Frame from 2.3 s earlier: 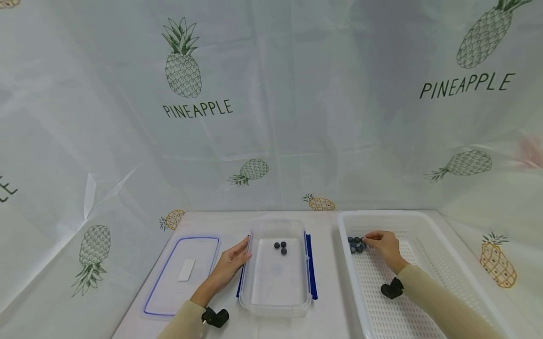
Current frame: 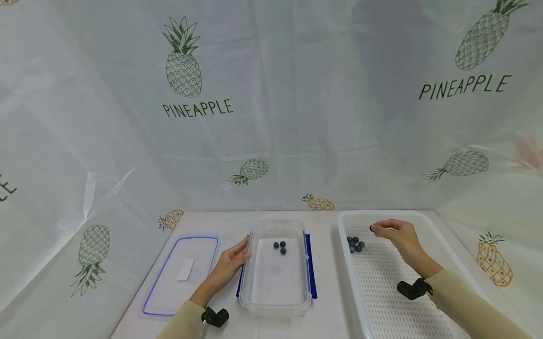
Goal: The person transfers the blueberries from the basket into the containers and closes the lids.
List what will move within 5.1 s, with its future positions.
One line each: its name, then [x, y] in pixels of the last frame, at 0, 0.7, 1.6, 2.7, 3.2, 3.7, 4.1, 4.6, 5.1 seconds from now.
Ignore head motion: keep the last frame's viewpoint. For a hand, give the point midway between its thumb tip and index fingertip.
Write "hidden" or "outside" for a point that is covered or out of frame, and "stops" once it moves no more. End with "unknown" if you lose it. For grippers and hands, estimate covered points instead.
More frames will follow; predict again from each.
dark blueberry: [372, 228] [359, 228] [332, 226] [301, 236] [292, 242] [269, 261] stops
right hand: [379, 229] [365, 229] [337, 227] [305, 237] [294, 245] [299, 239] [313, 233] [331, 229] [350, 230]

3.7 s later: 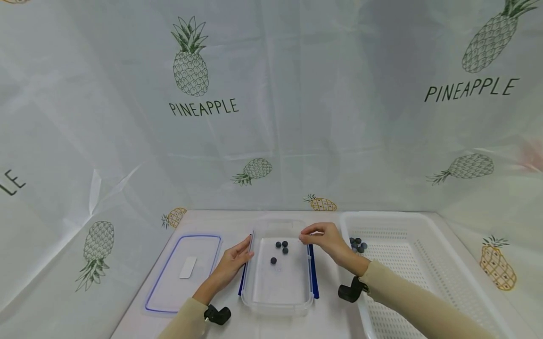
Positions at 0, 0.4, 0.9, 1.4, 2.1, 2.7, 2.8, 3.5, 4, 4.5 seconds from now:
right hand: [303, 239] [317, 233] [335, 230] [353, 231] [368, 236] [371, 243] [371, 244] [369, 248] [369, 246] [371, 244]

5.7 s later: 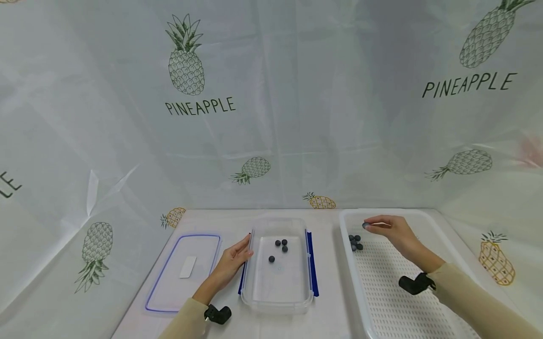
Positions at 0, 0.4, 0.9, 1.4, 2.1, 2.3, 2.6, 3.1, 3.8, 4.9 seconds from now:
pale blueberry: [365, 225] [356, 225] [343, 224] [326, 224] [304, 234] [300, 238] [297, 241] [288, 275] stops
right hand: [371, 227] [362, 226] [348, 226] [331, 227] [307, 236] [303, 240] [299, 243] [296, 245] [309, 236] [348, 231]

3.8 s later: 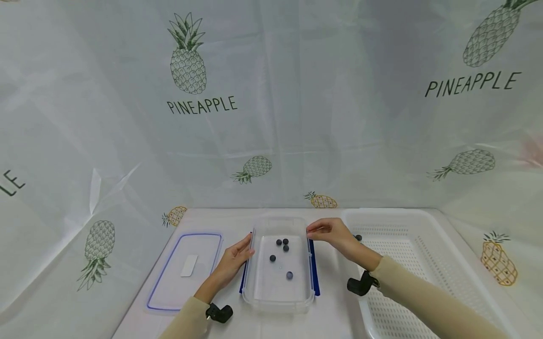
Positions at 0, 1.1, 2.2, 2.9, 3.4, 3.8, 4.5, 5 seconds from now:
dark blueberry: [361, 246] [361, 246] [361, 246] [361, 245] [362, 245] [361, 243] [368, 238] [367, 231]
right hand: [311, 235] [350, 230] [366, 241] [366, 249] [365, 250] [367, 247] [374, 240] [373, 233]

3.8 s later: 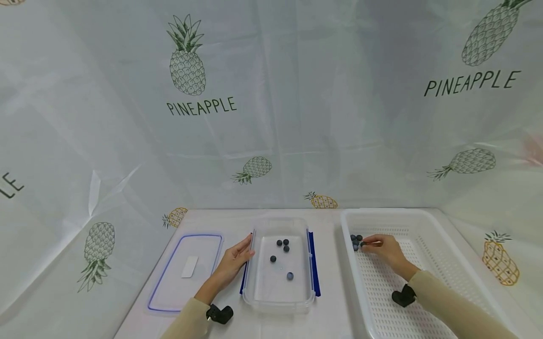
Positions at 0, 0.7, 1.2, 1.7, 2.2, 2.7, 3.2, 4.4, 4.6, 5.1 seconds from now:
dark blueberry: [361, 243] [368, 238] [367, 230] [361, 227] [350, 228] [334, 227] [317, 229] [297, 238] [259, 265] [259, 265]
right hand: [367, 248] [374, 240] [374, 233] [368, 230] [356, 231] [340, 230] [320, 232] [301, 242] [301, 241] [313, 233]

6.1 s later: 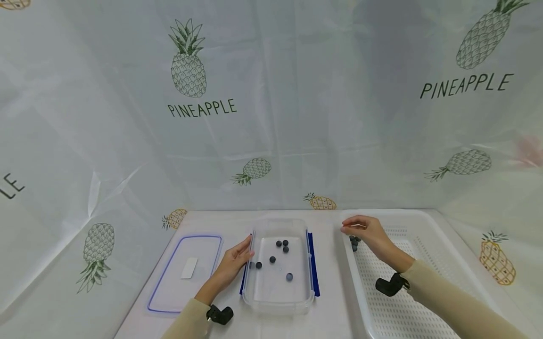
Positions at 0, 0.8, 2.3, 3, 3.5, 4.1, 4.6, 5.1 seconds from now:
pale blueberry: [355, 248] [355, 248] [355, 247] [354, 248] [355, 247] [360, 242] [363, 239] [363, 234]
right hand: [346, 230] [358, 236] [360, 253] [359, 253] [360, 252] [364, 246] [368, 241] [370, 237]

